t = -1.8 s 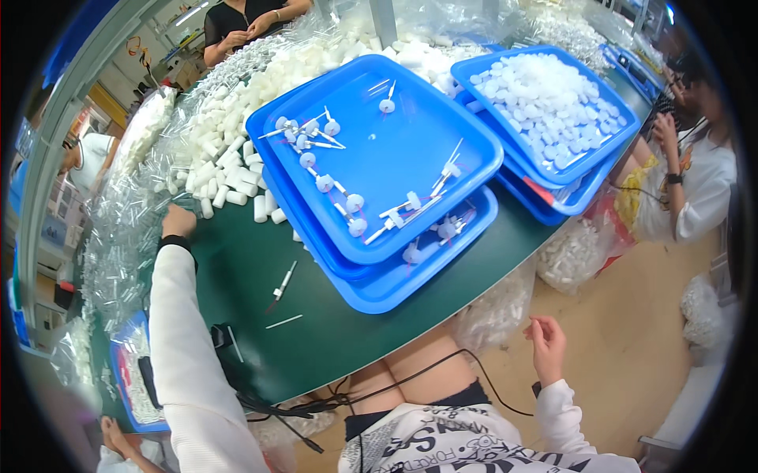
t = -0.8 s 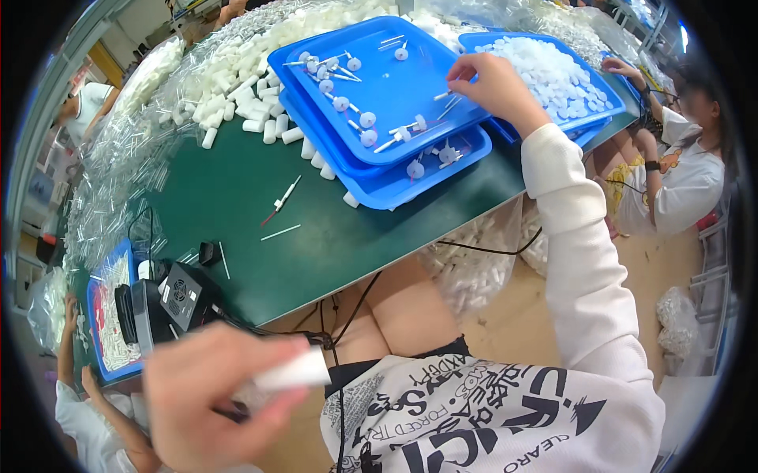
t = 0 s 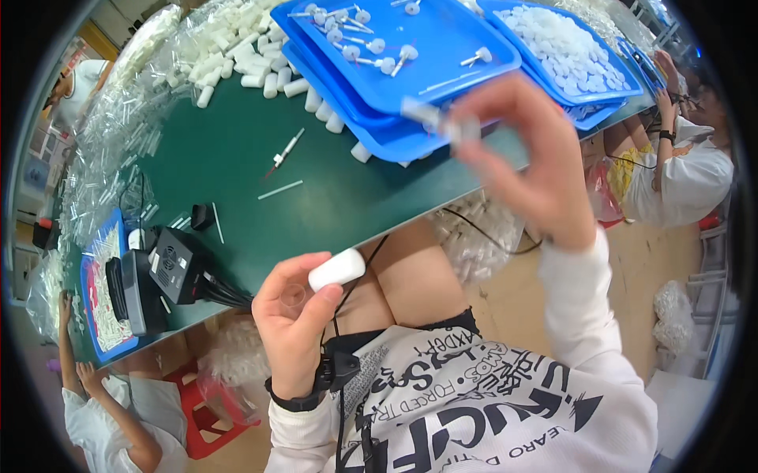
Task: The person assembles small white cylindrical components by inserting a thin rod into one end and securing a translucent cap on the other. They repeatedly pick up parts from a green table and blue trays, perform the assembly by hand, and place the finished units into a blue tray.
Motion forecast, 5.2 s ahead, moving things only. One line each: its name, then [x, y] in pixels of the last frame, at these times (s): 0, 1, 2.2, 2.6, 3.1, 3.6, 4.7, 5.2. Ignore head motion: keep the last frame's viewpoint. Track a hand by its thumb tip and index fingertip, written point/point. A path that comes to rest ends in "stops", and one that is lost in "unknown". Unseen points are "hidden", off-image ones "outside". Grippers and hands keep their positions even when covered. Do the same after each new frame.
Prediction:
white foam cylinder: [336, 271] [335, 297] [353, 277] [364, 294] [380, 300] [399, 308] [413, 281] [421, 286]
clear plastic tube: [294, 299] hidden hidden hidden [335, 317] [357, 332] [374, 306] [387, 303]
thin rod with translucent cap: [448, 123] [452, 27] [452, 27] [452, 27] [452, 27] hidden hidden hidden
thin rod with translucent cap: [384, 65] [369, 69] [467, 72] [455, 263] [445, 274] [433, 292] [444, 274] [450, 273]
left hand: [331, 285]/[322, 253] [322, 303]/[328, 289] [345, 293]/[341, 266] [357, 305]/[349, 274] [374, 307]/[367, 285] [404, 322]/[386, 294] [410, 308]/[385, 265] [410, 315]/[394, 281]
right hand: [468, 152]/[465, 120] [381, 84]/[393, 76] [477, 83]/[455, 67] [488, 268]/[458, 243] [459, 283]/[440, 255] [437, 321]/[425, 284] [431, 286]/[430, 258] [438, 288]/[437, 255]

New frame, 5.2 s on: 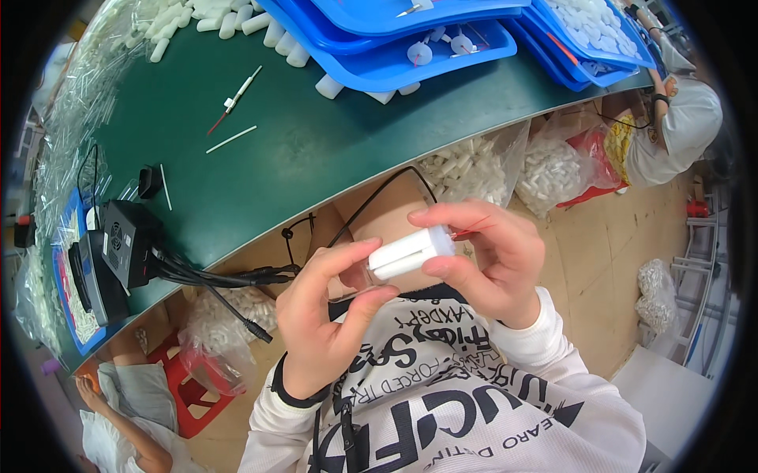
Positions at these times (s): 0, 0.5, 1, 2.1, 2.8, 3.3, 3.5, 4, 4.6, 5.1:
white foam cylinder: [400, 255] [404, 275] [395, 272] [381, 280] [393, 303] [388, 282] [365, 257] [356, 243] [356, 242] [350, 240]
clear plastic tube: [359, 276] [365, 303] [371, 293] [375, 283] [389, 307] [388, 283] [366, 262] [356, 245] [356, 243] [350, 240]
thin rod with translucent cap: [439, 241] [435, 258] [424, 257] [414, 269] [424, 293] [396, 266] [358, 232] [352, 224] [355, 232] [351, 231]
left hand: [387, 290]/[366, 248] [400, 297]/[388, 260] [412, 285]/[392, 251] [384, 292]/[382, 258] [401, 321]/[398, 276] [390, 291]/[377, 270] [351, 247]/[363, 241] [337, 239]/[351, 225] [340, 241]/[356, 219] [337, 245]/[348, 209]
right hand: [423, 261]/[422, 217] [428, 276]/[422, 248] [438, 273]/[443, 249] [438, 278]/[431, 223] [436, 295]/[431, 279] [408, 250]/[401, 221] [435, 226]/[421, 230] [354, 255]/[336, 269] [358, 241]/[348, 248] [349, 242]/[340, 244]

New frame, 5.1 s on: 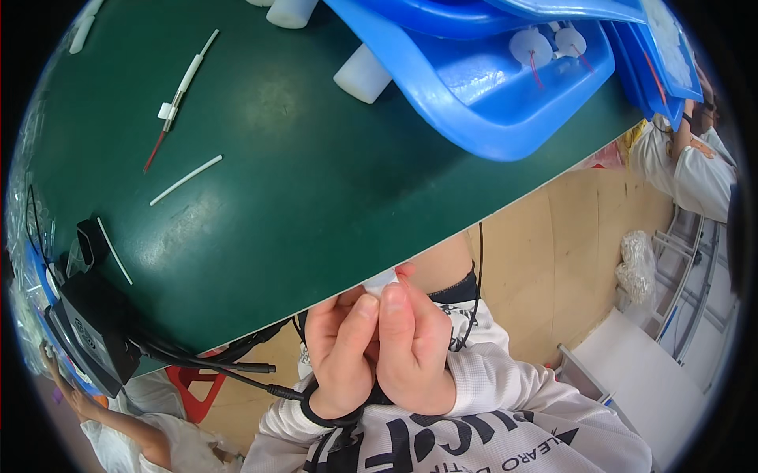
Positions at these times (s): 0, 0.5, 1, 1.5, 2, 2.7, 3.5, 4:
white foam cylinder: [380, 292] [373, 276] [372, 284] [380, 292] [403, 285] [426, 324] [453, 391] [449, 413]
clear plastic tube: [380, 293] [373, 277] [372, 285] [380, 293] [403, 286] [434, 323] [450, 393] [446, 415]
thin rod with translucent cap: [380, 280] [369, 263] [371, 271] [374, 274] [389, 266] [412, 324] [494, 377] [488, 393]
left hand: [367, 305]/[374, 248] [357, 280]/[364, 269] [344, 297]/[360, 271] [355, 298]/[366, 257] [369, 293]/[384, 244] [418, 345]/[407, 301] [438, 402]/[398, 399] [429, 414]/[404, 428]
right hand: [381, 299]/[364, 289] [386, 274]/[351, 291] [381, 290]/[349, 299] [388, 298]/[354, 293] [394, 307]/[386, 273] [507, 302]/[457, 278] [480, 394]/[493, 367] [479, 414]/[492, 391]

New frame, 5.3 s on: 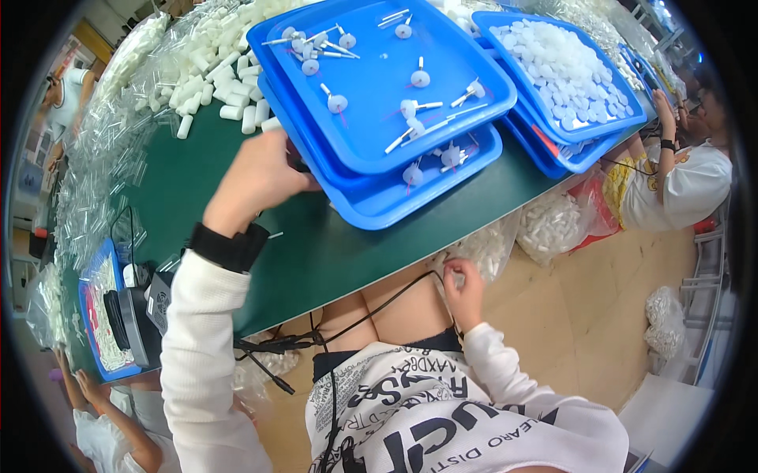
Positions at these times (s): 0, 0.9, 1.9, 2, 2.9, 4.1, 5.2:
white foam cylinder: hidden [288, 147] [119, 212] [137, 211] [282, 371] [366, 334] [434, 311]
clear plastic tube: hidden hidden hidden hidden [344, 363] [380, 301] [361, 326]
thin rod with translucent cap: [346, 39] [346, 39] [344, 37] [347, 35] [453, 310] [388, 326] [463, 303]
left hand: [320, 179]/[301, 156] [291, 153]/[271, 140] [133, 226]/[122, 218] [141, 236]/[137, 214] [351, 380]/[304, 365] [371, 327]/[358, 322] [360, 342]/[350, 309]
right hand: [449, 272]/[450, 267] [495, 115]/[491, 103] [355, 36]/[364, 33] [366, 38]/[365, 33] [428, 322]/[434, 261] [373, 349]/[383, 306] [448, 319]/[458, 274]

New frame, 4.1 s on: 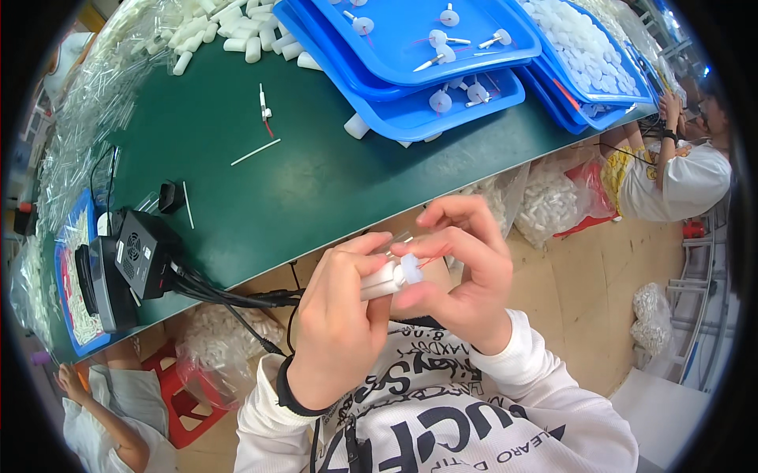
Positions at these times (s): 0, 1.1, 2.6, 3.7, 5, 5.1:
white foam cylinder: [379, 281] [465, 249] [410, 287] [401, 304] [416, 306] [411, 310]
clear plastic tube: [397, 240] [373, 272] [392, 295] [396, 308] [413, 308] [409, 313]
thin rod with translucent cap: [409, 270] [503, 238] [440, 275] [424, 290] [433, 290] [426, 294]
left hand: [384, 275]/[371, 264] [370, 294]/[360, 249] [392, 309]/[391, 282] [412, 320]/[404, 287] [411, 320]/[410, 282] [407, 325]/[405, 289]
right hand: [391, 298]/[405, 241] [483, 259]/[494, 203] [447, 290]/[450, 268] [427, 305]/[428, 278] [426, 309]/[437, 277] [423, 308]/[433, 283]

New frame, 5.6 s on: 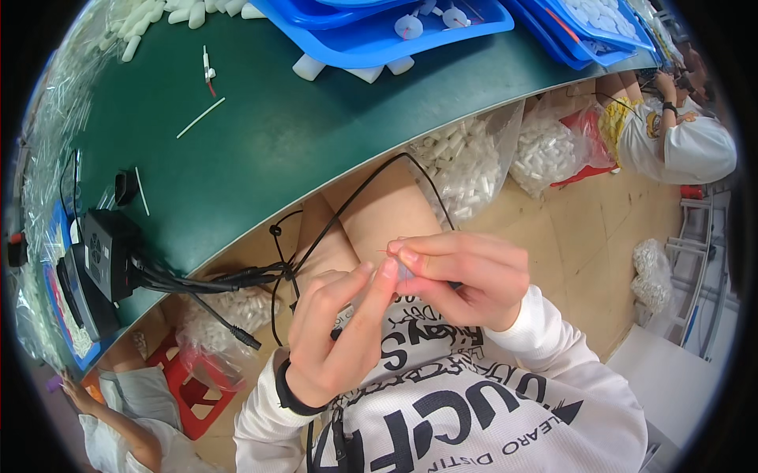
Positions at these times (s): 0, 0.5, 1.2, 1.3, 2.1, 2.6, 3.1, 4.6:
white foam cylinder: [368, 259] [350, 241] [360, 232] [363, 237] [370, 242] [364, 246] [350, 232] [355, 283]
clear plastic tube: [369, 262] [351, 245] [361, 233] [364, 238] [371, 242] [365, 247] [350, 234] [351, 287]
thin rod with translucent cap: [403, 270] [340, 215] [343, 216] [345, 223] [357, 229] [357, 231] [346, 212] [378, 254]
left hand: [372, 289]/[388, 264] [339, 237]/[353, 216] [342, 237]/[354, 201] [345, 241]/[363, 204] [341, 235]/[379, 216] [328, 240]/[354, 229] [332, 220]/[344, 215] [375, 286]/[344, 263]
right hand: [403, 278]/[408, 256] [403, 194]/[408, 187] [348, 250]/[356, 233] [354, 252]/[363, 230] [352, 254]/[384, 241] [341, 251]/[355, 239] [364, 217]/[345, 263] [415, 283]/[397, 215]

